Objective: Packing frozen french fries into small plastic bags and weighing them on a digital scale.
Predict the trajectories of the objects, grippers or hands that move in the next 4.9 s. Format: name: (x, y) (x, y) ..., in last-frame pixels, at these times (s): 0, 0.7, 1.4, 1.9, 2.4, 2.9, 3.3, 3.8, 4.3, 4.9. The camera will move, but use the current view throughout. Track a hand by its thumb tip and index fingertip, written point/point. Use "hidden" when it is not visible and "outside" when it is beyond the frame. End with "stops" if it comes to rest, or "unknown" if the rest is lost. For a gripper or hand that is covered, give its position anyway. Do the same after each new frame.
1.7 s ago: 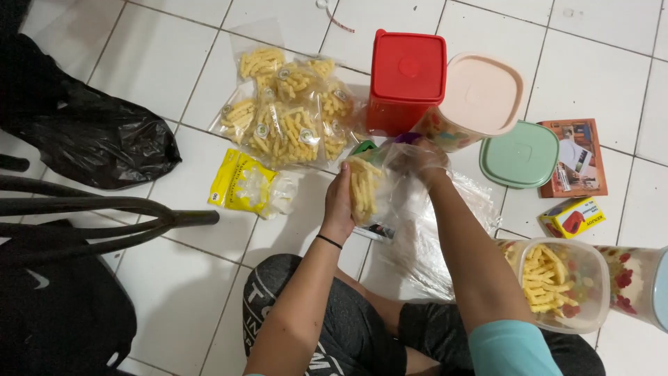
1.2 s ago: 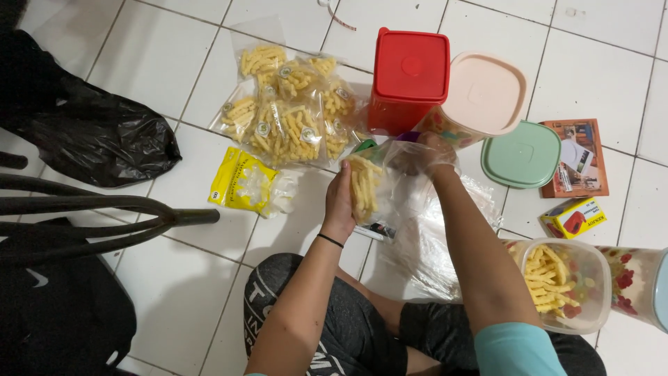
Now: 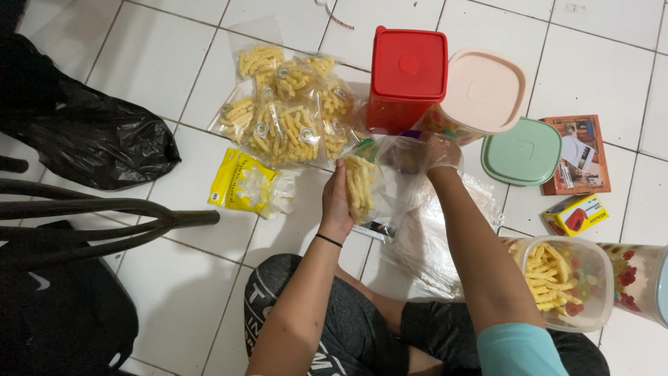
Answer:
clear plastic bag of fries: (364, 188) (363, 186) (367, 187) (372, 192) (369, 202) (370, 202) (381, 232) (422, 249) (431, 259) (428, 251)
small silica gel packet: hidden hidden (440, 142) (417, 201) hidden hidden hidden hidden hidden hidden
left hand: (341, 159)/(356, 162) (338, 158)/(355, 161) (346, 159)/(355, 159) (353, 171)/(359, 166) (362, 178)/(362, 171) (362, 178)/(372, 181) (392, 202)/(404, 219) (419, 225)/(421, 219) (426, 236)/(430, 235) (420, 222)/(427, 222)
right hand: (429, 149)/(428, 148) (416, 150)/(417, 150) (445, 141)/(448, 133) (422, 200)/(420, 191) (378, 201)/(387, 198) (418, 208)/(406, 191) (414, 245)/(396, 214) (443, 230)/(452, 228) (472, 233)/(471, 229) (464, 235)/(461, 230)

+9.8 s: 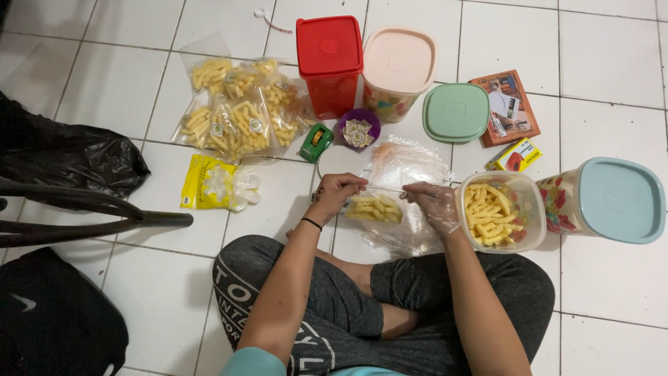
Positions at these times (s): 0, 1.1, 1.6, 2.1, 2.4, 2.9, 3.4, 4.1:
clear plastic bag of fries: (376, 207) (377, 209) (377, 209) (376, 210) (372, 209) (375, 199) (375, 192) (373, 198)
left hand: (358, 186)/(367, 180) (366, 189)/(372, 188) (364, 184)/(369, 183) (362, 185)/(366, 183) (359, 184)/(363, 180) (351, 175)/(354, 172) (308, 144)/(305, 147) (307, 145)/(310, 152)
right hand: (407, 193)/(401, 188) (393, 196)/(392, 192) (391, 192)/(390, 188) (406, 192)/(393, 179) (407, 197)/(401, 170) (392, 180)/(391, 177) (393, 176)/(395, 175) (389, 179)/(388, 180)

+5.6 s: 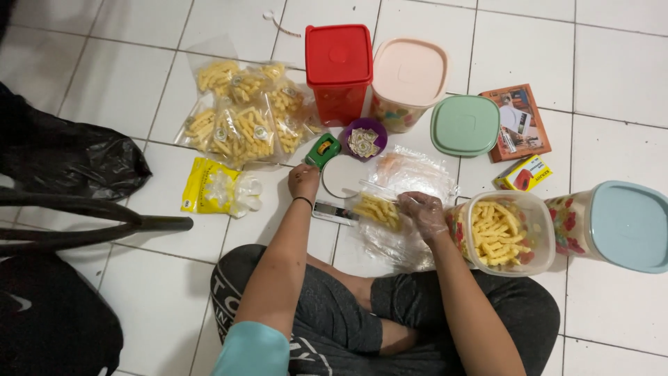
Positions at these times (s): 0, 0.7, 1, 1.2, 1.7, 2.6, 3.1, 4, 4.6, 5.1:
clear plastic bag of fries: (379, 209) (387, 208) (388, 208) (389, 209) (389, 209) (391, 208) (388, 205) (387, 214) (387, 217) (387, 185)
left hand: (313, 168)/(315, 170) (387, 204)/(388, 202) (385, 204)/(387, 203) (385, 203)/(387, 202) (388, 202)/(388, 203) (388, 204)/(387, 211) (385, 210)/(383, 224) (380, 216)/(380, 215) (381, 214)/(380, 219) (385, 216)/(386, 220)
right hand: (398, 196)/(398, 195) (393, 208)/(393, 203) (396, 207)/(396, 202) (396, 209)/(397, 202) (396, 209)/(395, 203) (397, 210)/(397, 203) (399, 205)/(399, 199) (397, 216)/(394, 209) (400, 214)/(399, 209) (389, 208)/(388, 209)

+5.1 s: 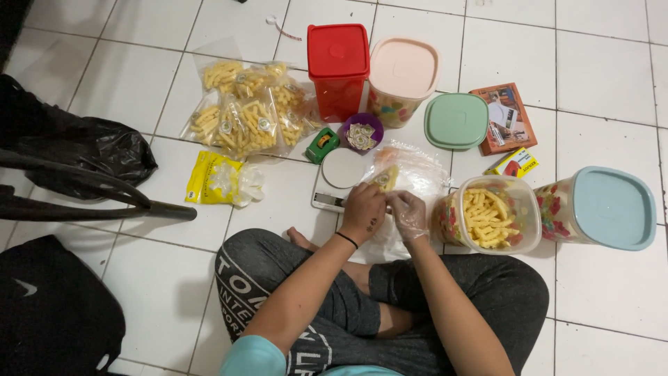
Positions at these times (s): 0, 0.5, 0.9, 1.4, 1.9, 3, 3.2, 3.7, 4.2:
clear plastic bag of fries: (384, 182) (365, 188) (360, 178) (323, 151) (268, 80) stops
left hand: (384, 199)/(385, 203) (358, 172)/(350, 168) (351, 171)/(344, 164) (277, 145)/(268, 143) (260, 150)/(256, 154) (422, 230)/(415, 201) (407, 229)/(405, 210) (379, 224)/(383, 207) (369, 223)/(380, 207)
right hand: (388, 193)/(387, 195) (384, 188)/(383, 191) (367, 180)/(371, 185) (310, 145)/(318, 148) (282, 126)/(285, 130) (457, 219)/(462, 209) (465, 208)/(471, 199) (401, 211)/(404, 194) (395, 210)/(394, 208)

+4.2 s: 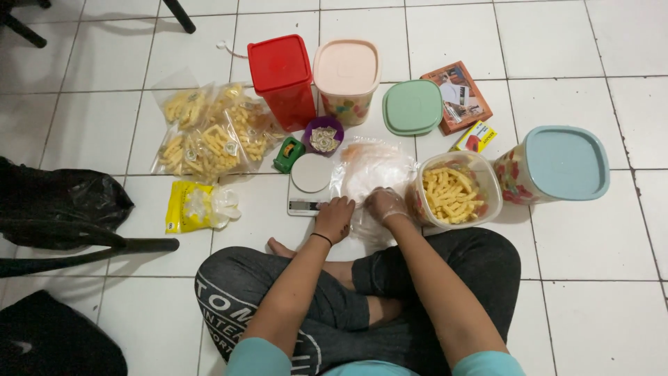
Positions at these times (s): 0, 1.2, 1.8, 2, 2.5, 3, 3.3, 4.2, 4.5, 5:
empty clear plastic bag: hidden (361, 210) (366, 212) (366, 210) (364, 207) (368, 188) (400, 126) (343, 177) (346, 181) (345, 190)
left hand: (344, 222)/(352, 204) (348, 199)/(348, 197) (359, 208)/(360, 203) (355, 210)/(358, 202) (353, 204)/(352, 203) (340, 210)/(338, 210) (341, 212)/(346, 221) (317, 185)/(325, 185) (324, 185)/(329, 185) (317, 180)/(319, 186)
right hand: (369, 205)/(369, 202) (360, 218)/(363, 196) (366, 194)/(362, 191) (367, 192)/(365, 190) (367, 202)/(365, 190) (388, 167)/(384, 166) (423, 128)/(417, 124) (378, 163)/(373, 161) (381, 165)/(382, 165) (378, 177)/(377, 176)

